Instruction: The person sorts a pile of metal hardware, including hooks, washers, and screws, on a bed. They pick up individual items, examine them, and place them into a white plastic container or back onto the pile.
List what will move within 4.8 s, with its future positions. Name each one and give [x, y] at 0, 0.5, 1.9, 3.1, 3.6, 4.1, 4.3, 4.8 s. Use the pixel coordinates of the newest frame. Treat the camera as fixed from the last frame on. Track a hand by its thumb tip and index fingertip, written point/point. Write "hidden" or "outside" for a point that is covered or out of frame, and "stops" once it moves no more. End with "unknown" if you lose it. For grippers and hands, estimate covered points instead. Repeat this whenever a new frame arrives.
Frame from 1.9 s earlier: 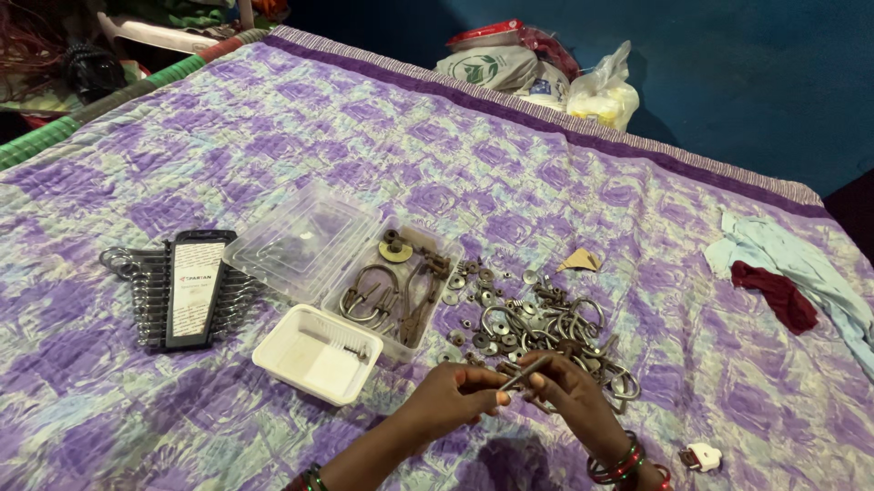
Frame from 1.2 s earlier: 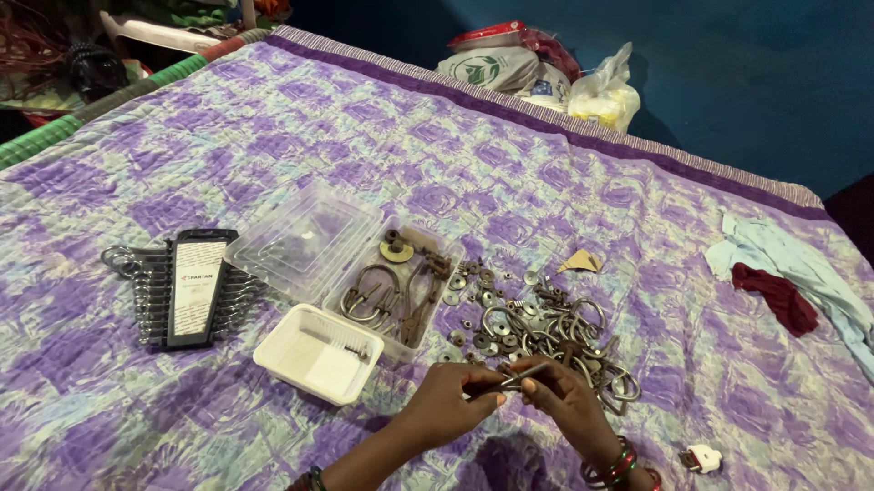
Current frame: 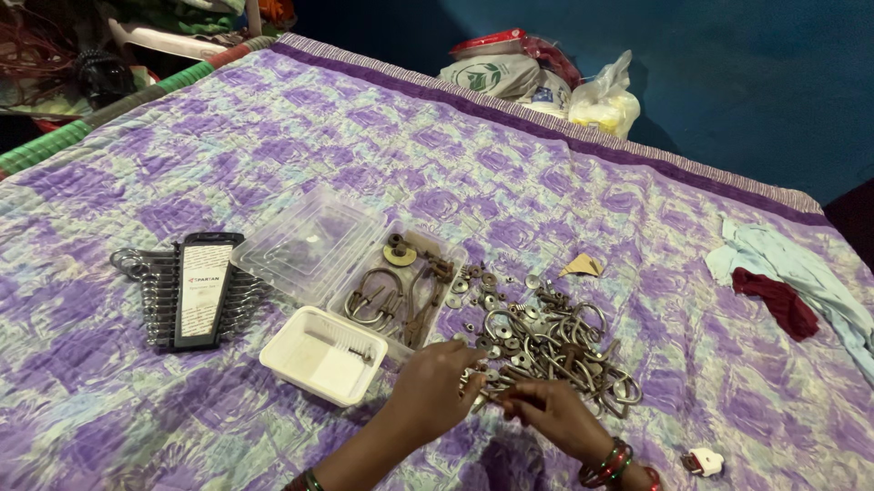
steel U-bolt: [490, 390] [417, 284] [383, 273] [388, 283] stops
left hand: [481, 378]/[483, 355] [406, 294]/[388, 256] [395, 296]/[395, 278] [432, 329]/[435, 310] [437, 333]/[438, 317] stops
right hand: [509, 406]/[500, 402] [449, 340]/[453, 353] [488, 294]/[482, 302] [535, 375]/[542, 344] [551, 408]/[552, 369] [585, 365]/[577, 353] [582, 339]/[577, 331] [585, 329]/[583, 326]

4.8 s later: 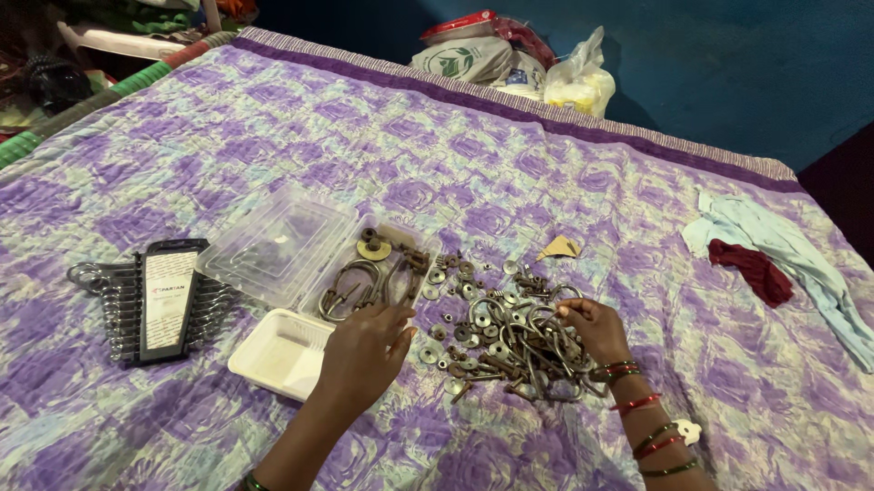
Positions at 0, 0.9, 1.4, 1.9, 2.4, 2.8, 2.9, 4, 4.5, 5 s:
small dark screw: [561, 312] [495, 340] [496, 340] [494, 343] [491, 348] [496, 345] [495, 345] [453, 358] [454, 361] [439, 353]
left hand: [410, 331]/[411, 313] [444, 350]/[444, 341] [436, 345]/[435, 335] [438, 347]/[437, 336] [439, 348]/[438, 339] [439, 350]/[439, 338] [439, 349]/[439, 339] [443, 362]/[447, 343] [457, 372]/[455, 356] [446, 358]/[445, 348]
right hand: [562, 310]/[559, 307] [539, 310]/[494, 308] [546, 307]/[498, 308] [519, 325]/[495, 311] [503, 344]/[495, 314] [507, 339]/[497, 314] [506, 337]/[497, 313] [472, 365]/[466, 354] [456, 376]/[450, 369] [546, 295]/[541, 291]

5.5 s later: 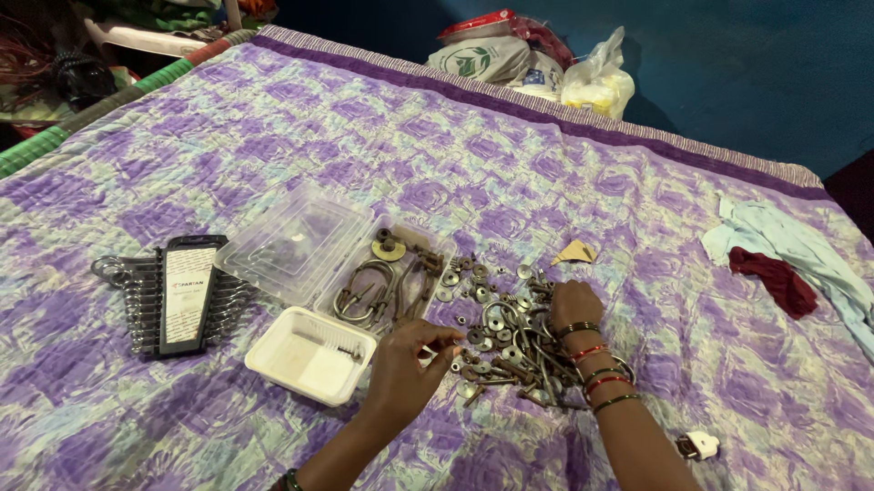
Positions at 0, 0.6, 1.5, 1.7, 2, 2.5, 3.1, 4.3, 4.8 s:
small metal screw: hidden [527, 322] [464, 361] [458, 349] [449, 345] hidden hidden hidden hidden
left hand: [456, 350]/[460, 335] [462, 357]/[463, 343] [460, 357]/[468, 325] [459, 354]/[461, 321] [455, 349]/[454, 315] [438, 343]/[441, 327] [324, 332]/[321, 333] [334, 329]/[317, 326] [342, 337]/[334, 339]
right hand: [562, 296]/[561, 297] [536, 315]/[535, 317] [478, 375]/[470, 362] [480, 359]/[473, 353] [469, 377]/[470, 374] [460, 389]/[464, 393] [448, 371]/[453, 368] [469, 333]/[471, 326] [541, 349]/[542, 340]

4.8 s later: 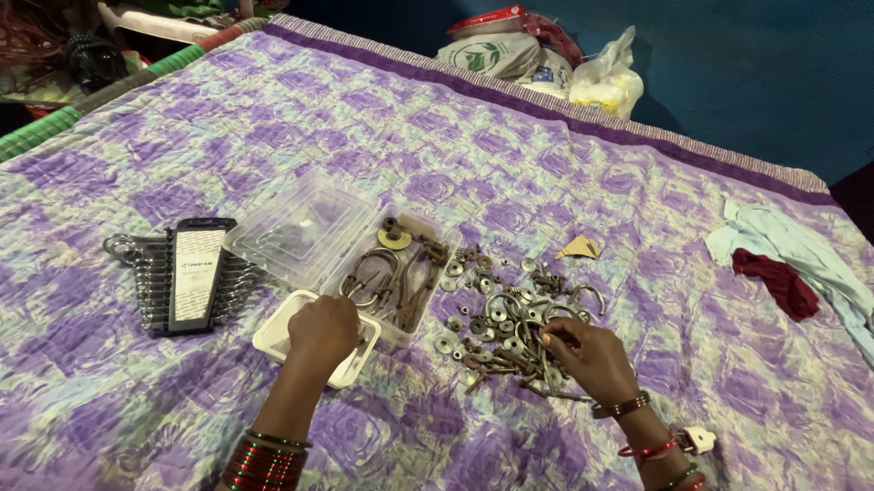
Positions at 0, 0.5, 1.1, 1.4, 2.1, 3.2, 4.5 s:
left hand: [350, 321]/[342, 322] [346, 321]/[339, 315] [360, 293]/[359, 310] [361, 293]/[359, 311] [336, 312]/[332, 313] [468, 372]/[464, 364] [462, 403]/[474, 377]
right hand: [546, 339]/[547, 330] [531, 342]/[533, 333] [526, 345]/[528, 337] [526, 346]/[528, 337] [555, 331]/[557, 322] [543, 417]/[522, 399] [612, 395]/[612, 365]

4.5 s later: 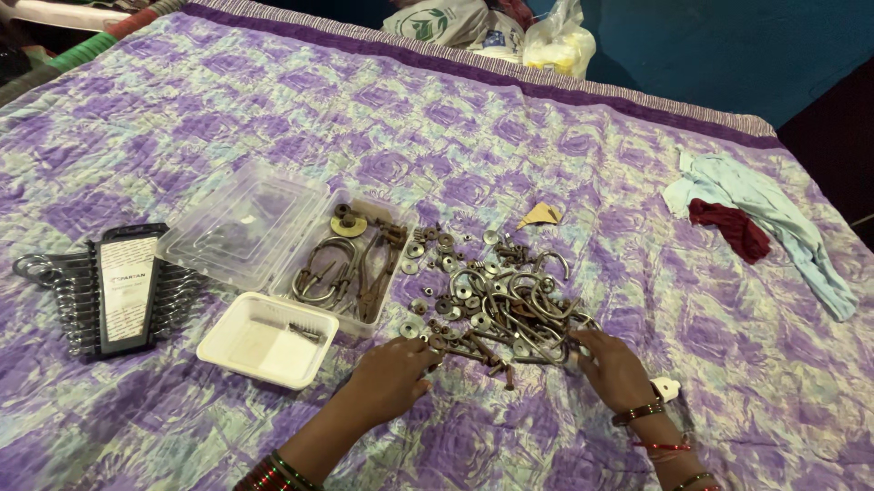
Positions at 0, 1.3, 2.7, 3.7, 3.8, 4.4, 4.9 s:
left hand: [426, 387]/[435, 359] [478, 406]/[481, 397] [347, 302]/[337, 304] [376, 291]/[363, 299] [400, 306]/[387, 311] [432, 370]/[423, 362] [428, 376]/[421, 363]
right hand: [576, 359]/[574, 329] [526, 369]/[519, 354] [523, 381]/[513, 370] [539, 364]/[530, 356] [549, 353]/[540, 344] [498, 314]/[491, 304] [488, 312]/[492, 305]

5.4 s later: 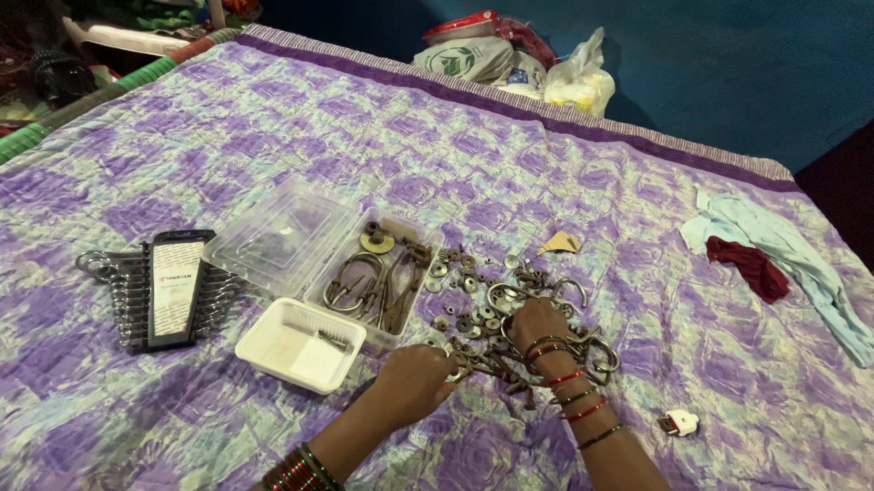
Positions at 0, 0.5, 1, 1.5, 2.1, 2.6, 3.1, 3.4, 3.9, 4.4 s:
short dark screw: hidden hidden [519, 344] [471, 358] [436, 326] hidden hidden hidden hidden hidden
left hand: [454, 392]/[448, 375] [453, 394]/[447, 378] [453, 390]/[446, 377] [463, 357]/[464, 354] [432, 327]/[429, 326] [312, 328]/[307, 330] [319, 333]/[313, 332] [314, 341]/[310, 336] [309, 345]/[304, 335] [309, 337]/[307, 331]
right hand: [515, 328]/[526, 323] [523, 333]/[527, 334] [520, 348]/[524, 350] [480, 360]/[472, 370] stops

